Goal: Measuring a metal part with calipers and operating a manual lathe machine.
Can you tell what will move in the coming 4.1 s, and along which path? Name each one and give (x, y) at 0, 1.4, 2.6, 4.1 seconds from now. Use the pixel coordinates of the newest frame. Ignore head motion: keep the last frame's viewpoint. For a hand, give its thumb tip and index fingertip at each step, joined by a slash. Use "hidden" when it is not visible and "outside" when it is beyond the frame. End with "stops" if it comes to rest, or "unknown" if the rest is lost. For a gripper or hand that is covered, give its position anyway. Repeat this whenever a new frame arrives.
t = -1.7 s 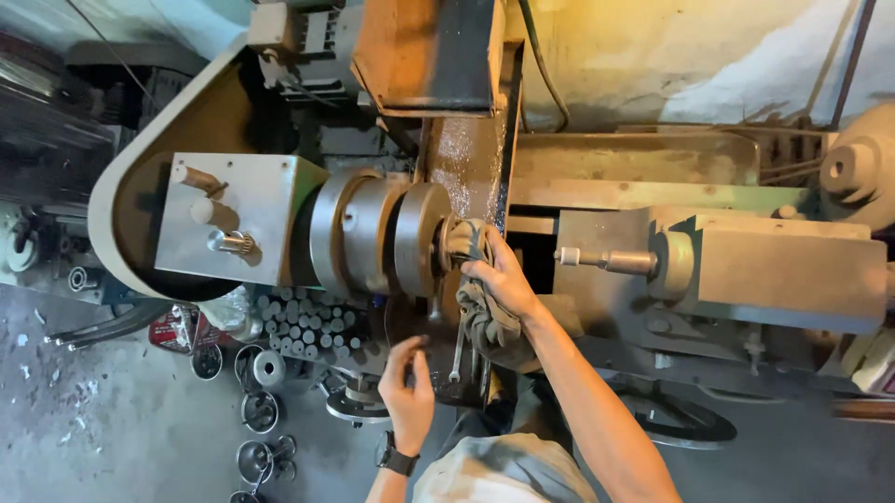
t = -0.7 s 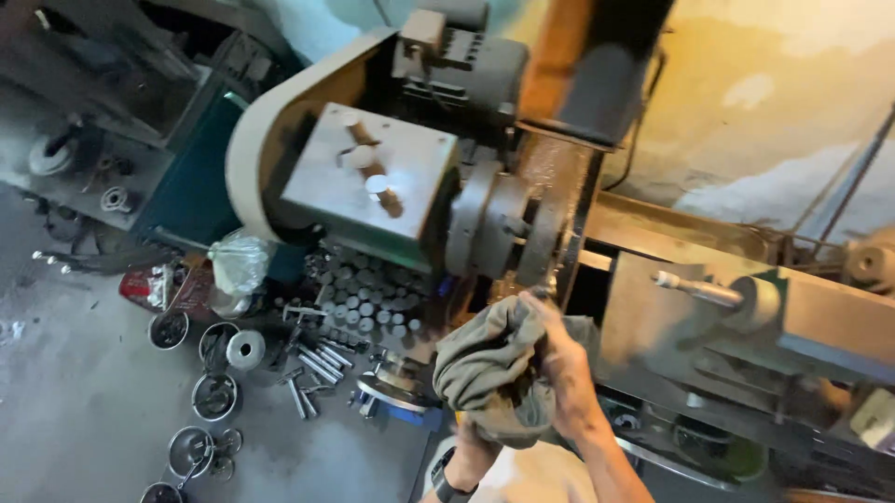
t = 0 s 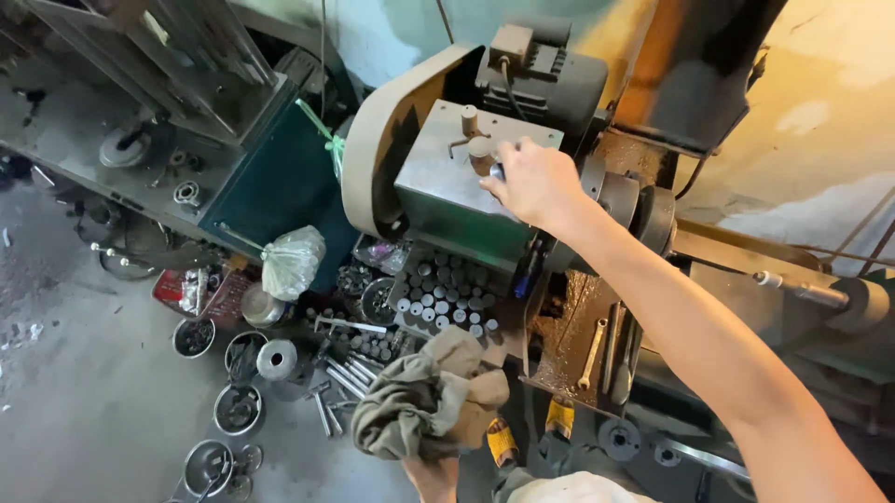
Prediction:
grey-brown cloth rag: (424, 401) (436, 287) (456, 283) (456, 283)
smooth steel pin: (496, 170) (649, 386) (733, 330) (678, 260)
needle roller bearing cage: (512, 187) (512, 187) (720, 321) hidden
left hand: (407, 428)/(410, 403) (463, 308)/(441, 292) (729, 337)/(726, 307) (629, 192)/(636, 174)
right hand: (480, 181)/(497, 155) (663, 390)/(653, 380) (738, 343)/(732, 321) (674, 270)/(682, 249)

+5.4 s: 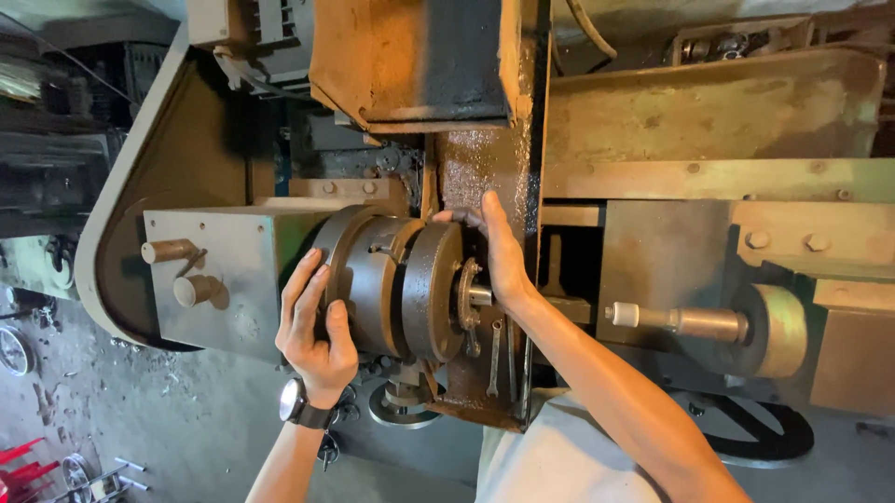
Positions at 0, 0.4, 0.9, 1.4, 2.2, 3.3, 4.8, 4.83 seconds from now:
round lathe chuck: (392, 285) (390, 287) (388, 284) (371, 295) (379, 289) (398, 237) stops
straight steel rod: (510, 358) (510, 358) (510, 358) (510, 358) (510, 358) (455, 348) (450, 332) (451, 331)
left hand: (331, 298)/(323, 267) (330, 301)/(322, 268) (316, 300)/(308, 269) (309, 311)/(283, 286) (335, 301)/(291, 273) (483, 267)/(491, 243) (513, 285)/(497, 248) (513, 284)/(497, 248)
right hand: (494, 195)/(436, 222) (493, 197)/(433, 222) (483, 194)/(430, 217) (546, 322)/(551, 311) (513, 365)/(527, 363) (448, 385)/(440, 361) (434, 371)/(427, 356) (439, 370)/(430, 354)

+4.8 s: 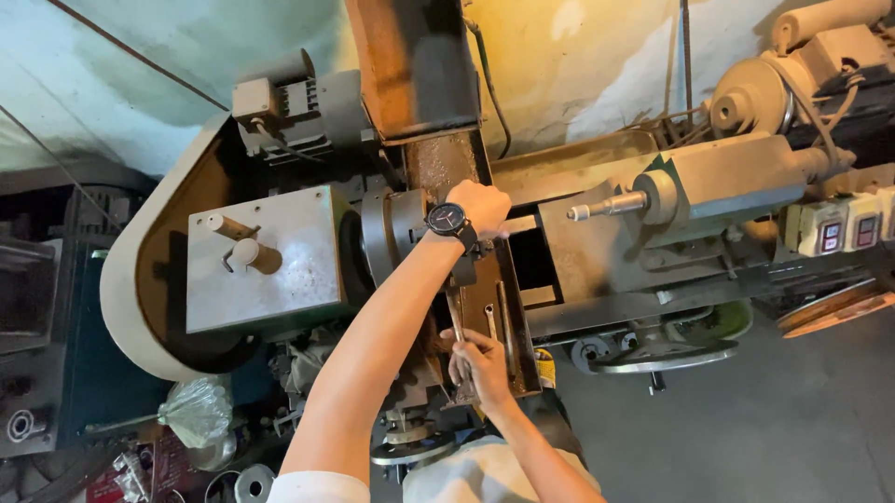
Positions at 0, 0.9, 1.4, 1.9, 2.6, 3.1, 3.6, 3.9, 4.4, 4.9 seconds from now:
smooth steel pin: hidden hidden hidden hidden (437, 399) (242, 310) (249, 305) stops
needle roller bearing cage: hidden hidden hidden hidden (421, 411) (351, 365) (267, 308) stops
round lathe chuck: (408, 238) (398, 237) (403, 235) (384, 260) stops
straight steel rod: (456, 324) (490, 342) stops
left hand: (504, 238)/(486, 219) (521, 207)/(495, 197) (494, 165)/(476, 157) (455, 231)/(430, 212) (423, 421)/(404, 403) (253, 315)/(229, 299) (277, 350)/(255, 340) (458, 375)/(452, 359) (676, 387)/(677, 349) (672, 375)/(662, 343)
right hand: (458, 343)/(446, 336) (525, 350)/(527, 321) (482, 250)/(479, 221) (508, 266)/(503, 262) (447, 368)/(436, 370) (311, 379)/(301, 368) (374, 389)/(357, 365) (646, 336)/(651, 327) (744, 259)/(797, 235) (734, 254)/(749, 241)

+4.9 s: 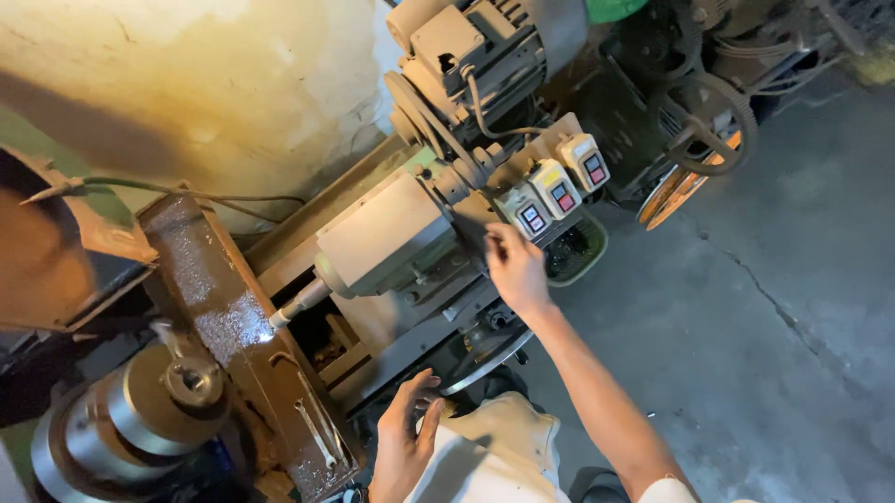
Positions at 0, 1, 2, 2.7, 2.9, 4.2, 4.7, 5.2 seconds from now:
strip of emery cloth: (475, 238) (368, 448) (342, 475) (346, 416) (353, 394) (315, 401) (297, 362) (261, 360)
left hand: (441, 404)/(429, 373) (357, 455)/(360, 448) (332, 486)/(343, 482) (337, 433)/(350, 424) (347, 437)/(357, 426) outside/(299, 497) outside outside
right hand: (490, 239)/(496, 222) (383, 411)/(386, 410) (344, 460)/(344, 466) (348, 405)/(348, 410) (347, 387)/(349, 393) (325, 407)/(326, 398) (308, 363)/(305, 363) (283, 360)/(272, 353)

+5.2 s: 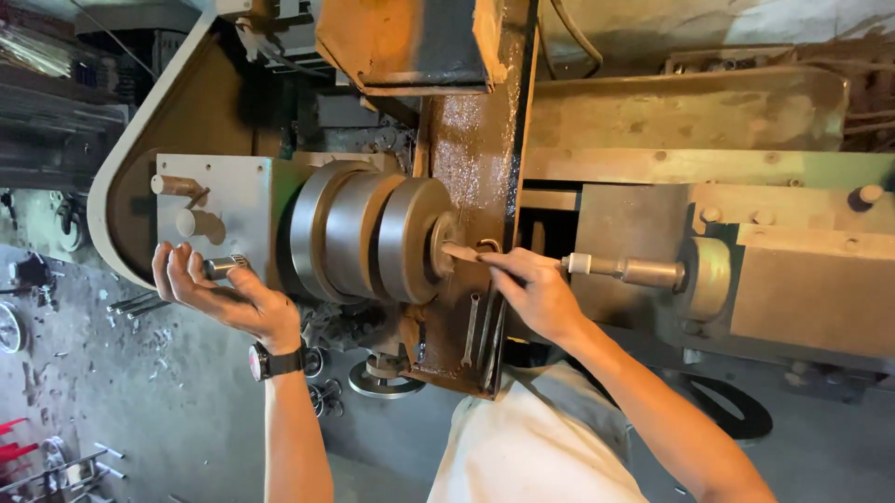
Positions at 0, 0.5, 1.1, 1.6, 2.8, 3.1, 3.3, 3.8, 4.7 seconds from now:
strip of emery cloth: (473, 256) (451, 251) (459, 260) stops
left hand: (228, 264)/(171, 250) (240, 268)/(182, 252) (240, 261)/(189, 247) (240, 259)/(190, 248) (238, 256)/(195, 242) (236, 252)/(197, 239) (237, 251)/(200, 239) stops
right hand: (494, 274)/(487, 258) (464, 272)/(447, 248) (467, 277)/(436, 248) (462, 278)/(438, 244) (458, 279)/(435, 253) (459, 279)/(439, 261) (460, 278)/(437, 258) (462, 278)/(440, 260) (459, 277)/(442, 263)

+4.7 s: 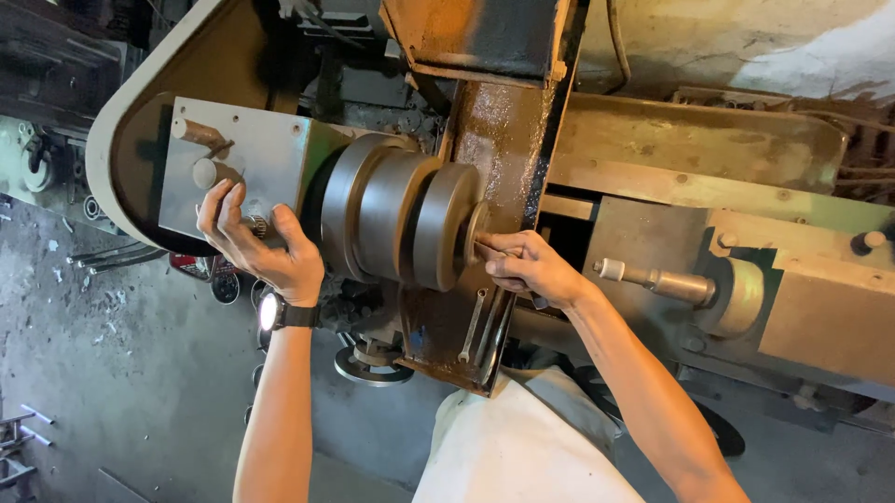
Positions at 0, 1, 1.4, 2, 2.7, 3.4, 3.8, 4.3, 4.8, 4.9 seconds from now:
right hand: (491, 269)/(472, 254) (487, 271)/(466, 248) (490, 271)/(468, 246) (488, 272)/(475, 259) (488, 273)/(487, 270) (487, 272)/(489, 264) (485, 271)/(479, 263) (490, 273)/(496, 269) (489, 271)/(481, 261) (485, 271)/(489, 270)

